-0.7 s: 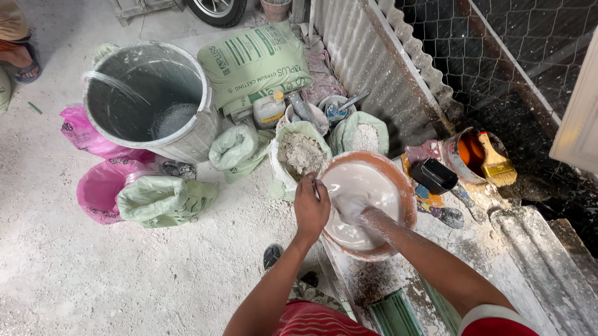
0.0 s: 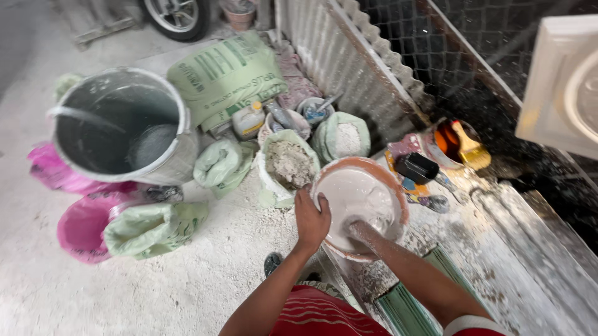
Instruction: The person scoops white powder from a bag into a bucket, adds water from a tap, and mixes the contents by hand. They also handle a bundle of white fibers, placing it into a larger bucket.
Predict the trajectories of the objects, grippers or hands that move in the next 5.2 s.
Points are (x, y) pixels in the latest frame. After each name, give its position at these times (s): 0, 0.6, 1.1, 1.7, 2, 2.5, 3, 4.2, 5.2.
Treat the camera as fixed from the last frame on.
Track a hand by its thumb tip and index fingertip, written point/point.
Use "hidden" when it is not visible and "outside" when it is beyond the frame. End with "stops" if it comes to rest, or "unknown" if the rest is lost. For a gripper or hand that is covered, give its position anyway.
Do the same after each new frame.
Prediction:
right hand: (341, 228)/(341, 225) (334, 230)/(335, 228) (337, 205)/(338, 202) (337, 202)/(335, 198) (333, 212)/(333, 209) (328, 200)/(328, 194) (349, 219)/(346, 209) (342, 214)/(340, 208) (342, 208)/(342, 206)

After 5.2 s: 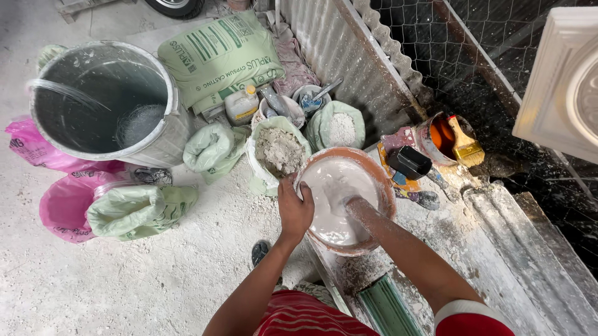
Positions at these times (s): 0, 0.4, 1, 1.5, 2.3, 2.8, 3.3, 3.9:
right hand: (334, 201)/(334, 199) (336, 232)/(338, 232) (328, 219)/(331, 218) (326, 208)/(328, 204) (337, 212)/(338, 208) (324, 217)/(324, 212) (334, 217)/(336, 212) (331, 210)/(333, 206)

